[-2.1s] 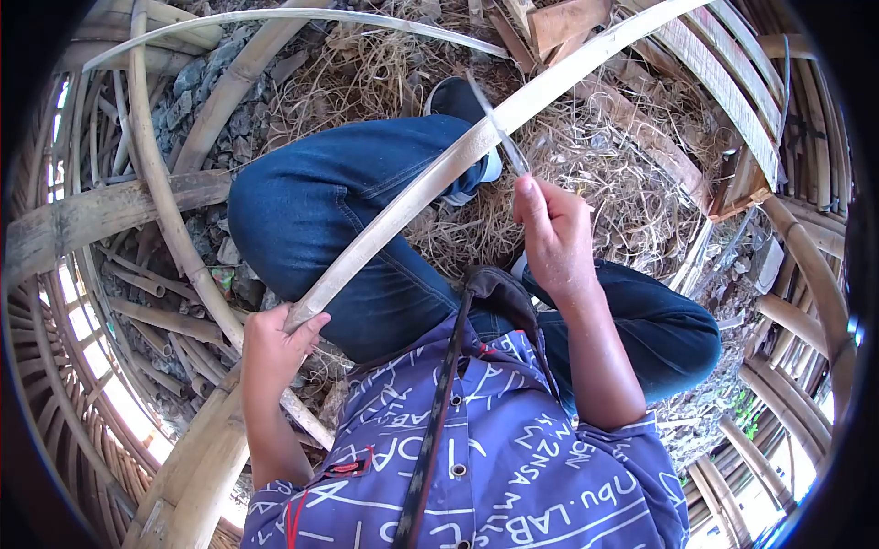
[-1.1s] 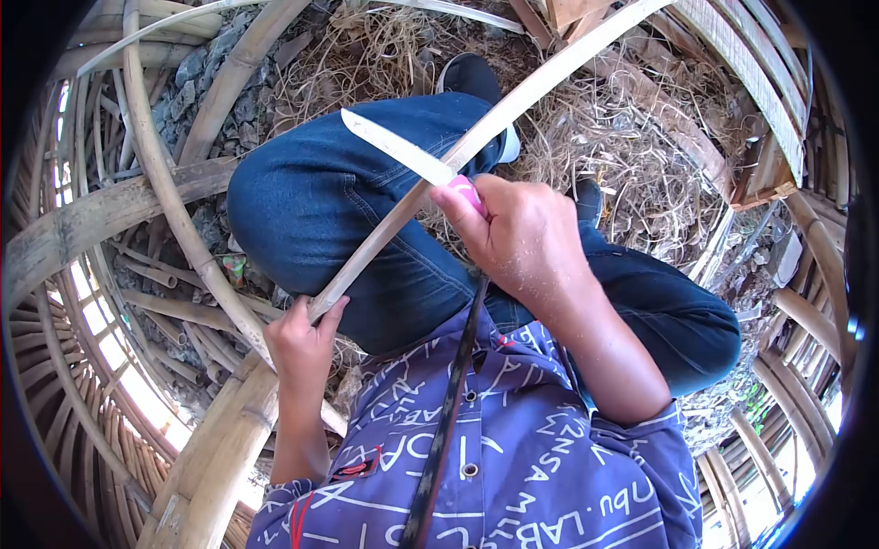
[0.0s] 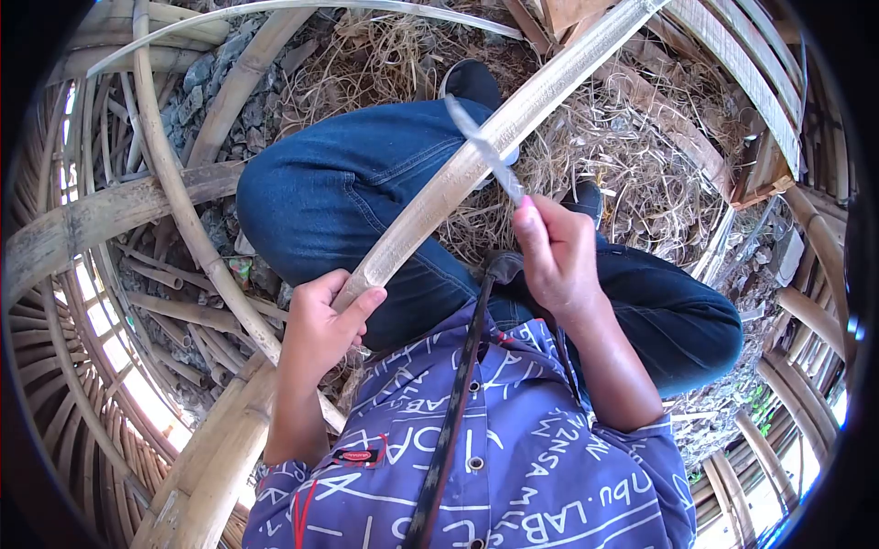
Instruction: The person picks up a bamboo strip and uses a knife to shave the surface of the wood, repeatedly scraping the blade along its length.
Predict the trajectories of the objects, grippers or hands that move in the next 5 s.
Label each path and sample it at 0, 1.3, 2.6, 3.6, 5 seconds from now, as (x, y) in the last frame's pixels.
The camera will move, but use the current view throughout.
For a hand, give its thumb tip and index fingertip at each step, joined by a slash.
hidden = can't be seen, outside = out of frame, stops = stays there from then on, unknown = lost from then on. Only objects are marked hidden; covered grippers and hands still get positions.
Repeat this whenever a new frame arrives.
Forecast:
long bamboo strip: (494, 140) (491, 142) (496, 167) (474, 183) (461, 173)
knife with pink handle: (492, 158) hidden (407, 246) (647, 174) (583, 135)
left hand: (381, 286)/(370, 300) (388, 276)/(373, 287) (413, 300)/(385, 292) (399, 306)/(378, 303) (399, 284)/(392, 275)
right hand: (504, 206)/(522, 234) (611, 134)/(600, 177) (419, 276)/(466, 279) (616, 190)/(607, 211) (565, 166)/(574, 188)

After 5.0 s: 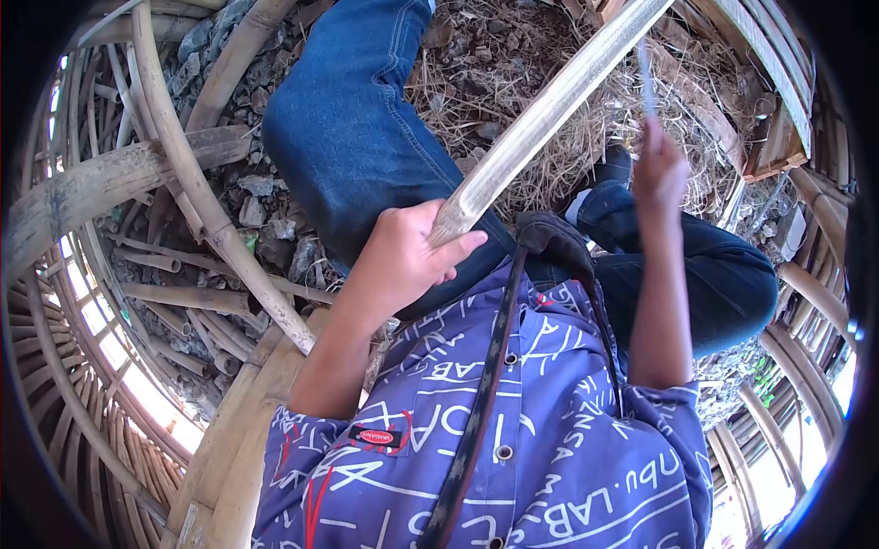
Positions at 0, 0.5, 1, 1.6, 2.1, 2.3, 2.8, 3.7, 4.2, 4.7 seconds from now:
long bamboo strip: (549, 113) (559, 110) (558, 121) (552, 67) (586, 56) (577, 66) (598, 69) (592, 80) (584, 85) (575, 84)
knife with pink handle: (647, 93) (481, 154) (671, 74) (639, 64) (645, 31) (638, 34) (648, 48) (664, 49) (689, 10) (567, 99)
left hand: (480, 231)/(464, 223) (493, 221)/(462, 218) (487, 228)/(466, 222) (463, 250)/(440, 250) (377, 298)/(340, 261) (469, 186)/(428, 113) (524, 192)/(533, 119) (489, 229)/(465, 190) (514, 221)/(503, 229) (513, 171)/(511, 202)
right hand: (633, 120)/(634, 143) (496, 183)/(539, 207) (664, 102)/(668, 132) (649, 94)/(638, 125) (618, 39)/(600, 46) (603, 50)/(592, 63) (607, 63)/(598, 78) (620, 57)/(611, 71) (662, 24)/(644, 38) (581, 123)/(610, 141)

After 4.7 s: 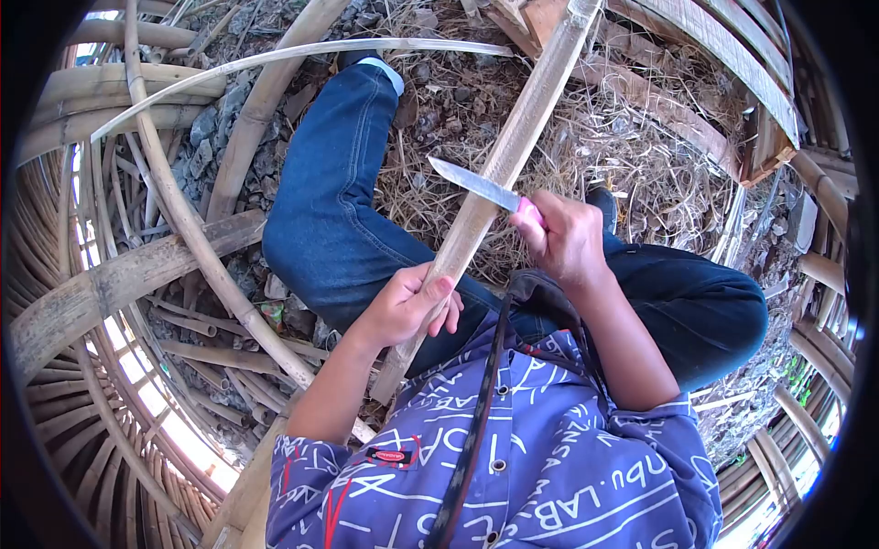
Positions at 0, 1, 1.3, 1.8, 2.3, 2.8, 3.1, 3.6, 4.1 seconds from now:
long bamboo strip: (501, 172) (495, 173) (490, 175) (502, 167) (515, 158) (516, 165) (518, 169) (520, 165) (513, 168)
knife with pink handle: (492, 192) (523, 137) (545, 109) (524, 136) (654, 68) (461, 212) (465, 211) (486, 180) (503, 151)
left hand: (446, 273)/(455, 293) (447, 265)/(468, 267) (445, 266)/(471, 264) (446, 273)/(461, 282) (439, 294)/(456, 299) (456, 284)/(461, 287) (458, 286)/(455, 284) (458, 286)/(465, 283) (454, 284)/(465, 270)
right hand: (503, 216)/(543, 220) (530, 166)/(565, 176) (552, 132)/(580, 144) (550, 170)/(573, 187) (650, 87)/(654, 112) (482, 234)/(520, 241) (485, 231)/(527, 239) (516, 197)/(553, 208) (517, 178)/(561, 180)

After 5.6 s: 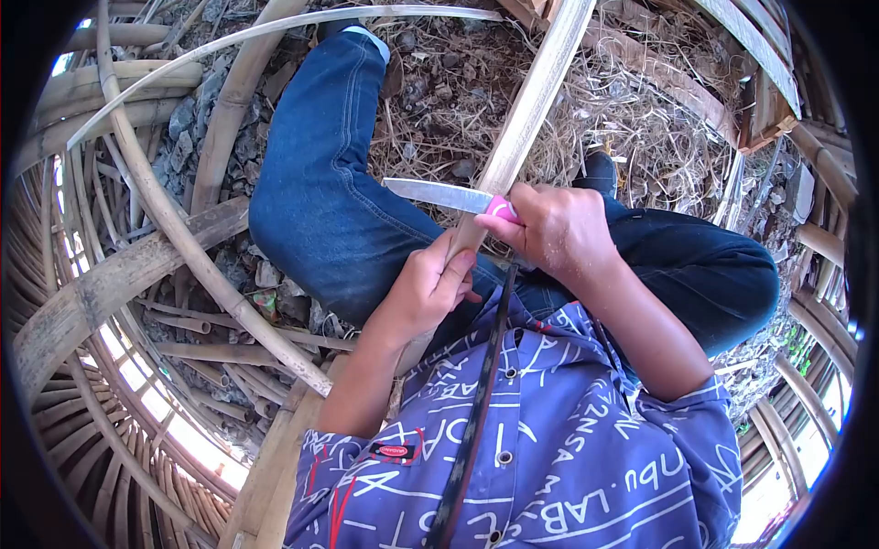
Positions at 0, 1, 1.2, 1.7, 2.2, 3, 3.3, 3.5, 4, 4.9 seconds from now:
long bamboo strip: (515, 144) (511, 150) (508, 153) (500, 163) (499, 176) (492, 177) (484, 176) (484, 172) (494, 155) (521, 130)
knife with pink handle: (457, 199) (467, 203) (469, 206) (473, 195) (630, 69) (494, 148) (496, 124) (504, 112) (528, 74) (605, 37)
left hand: (471, 247)/(480, 239) (479, 249)/(479, 256) (480, 248)/(479, 255) (476, 243)/(478, 251) (471, 259)/(471, 273) (473, 248)/(473, 261) (468, 244)/(469, 258) (468, 242)/(469, 257) (468, 245)/(467, 259) (450, 269)/(453, 286)
right hand: (480, 220)/(527, 215) (489, 228)/(534, 229) (492, 221)/(537, 214) (494, 210)/(543, 196) (626, 94)/(641, 115) (511, 174)/(558, 173) (517, 149)/(560, 143) (523, 134)/(565, 128) (549, 96)/(587, 92) (620, 62)/(636, 84)

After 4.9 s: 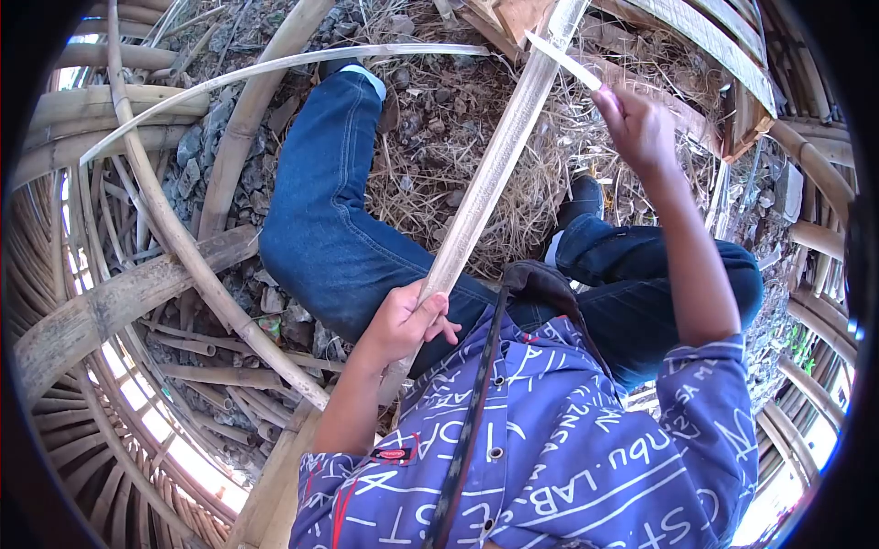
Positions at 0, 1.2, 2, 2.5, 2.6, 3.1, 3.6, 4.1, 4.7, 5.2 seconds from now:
long bamboo strip: (501, 162) (488, 177) (475, 187) (478, 209) (481, 207) (463, 200) (463, 201) (465, 215) stops
knife with pink handle: (574, 69) (446, 227) (498, 168) (534, 129) (543, 123) (535, 110) (416, 273) (423, 263) (454, 191) (557, 89)
left hand: (441, 289)/(445, 305) (462, 261)/(468, 272) (457, 262)/(460, 282) (464, 296)/(452, 257) (452, 325)/(438, 267) (426, 337)/(428, 351) (430, 318)/(428, 345) (442, 311)/(441, 332) (447, 302)/(446, 324) (444, 312)/(445, 333)
right hand: (588, 92)/(606, 109) (464, 249)/(504, 252) (563, 155)/(570, 194) (487, 171)/(483, 185) (491, 162)/(485, 173) (506, 145)/(492, 167) (435, 288)/(469, 290) (444, 282)/(485, 273) (470, 213)/(513, 211) (549, 126)/(574, 129)

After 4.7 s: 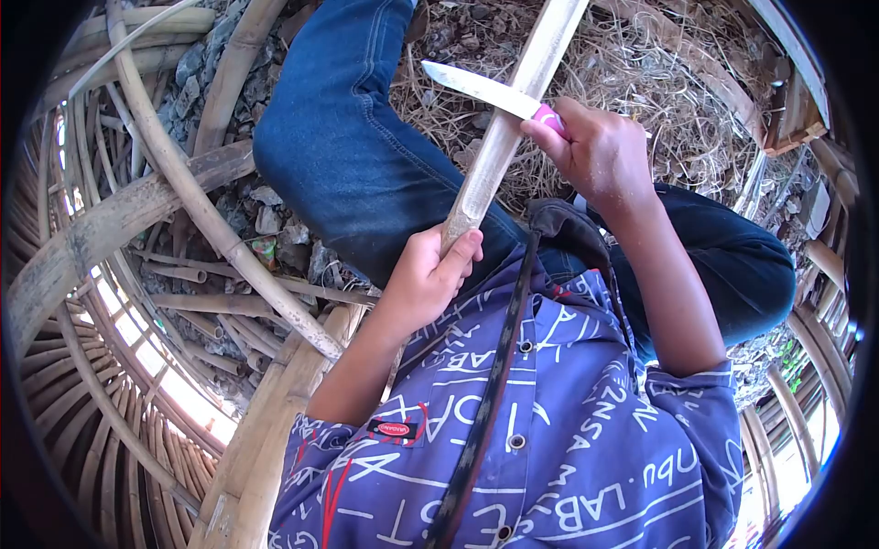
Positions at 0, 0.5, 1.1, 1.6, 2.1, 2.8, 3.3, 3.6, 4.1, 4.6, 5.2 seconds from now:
long bamboo strip: (505, 133) (512, 134) (499, 128) (496, 138) (513, 126) (504, 131) (492, 131) (487, 136) (487, 130) (486, 134) (488, 121)
knife with pink handle: (503, 96) (630, 16) (465, 135) (484, 100) (480, 125) (475, 161) (471, 143) (481, 117) (490, 110) (500, 102) (668, 75)
left hand: (477, 229)/(472, 257) (472, 240)/(468, 266) (472, 225)/(470, 246) (474, 224)/(470, 244) (470, 241)/(471, 262) (478, 224)/(479, 243) (476, 212)/(469, 240) (476, 208)/(465, 241) (476, 208)/(465, 239) (474, 205)/(464, 240) (461, 213)/(453, 251)
right hand: (521, 124)/(570, 133) (618, 51)/(642, 64) (488, 156)/(541, 151) (515, 123)/(563, 116) (679, 1)/(692, 44) (497, 183)/(543, 178) (494, 162)/(545, 144) (504, 135)/(552, 118) unknown

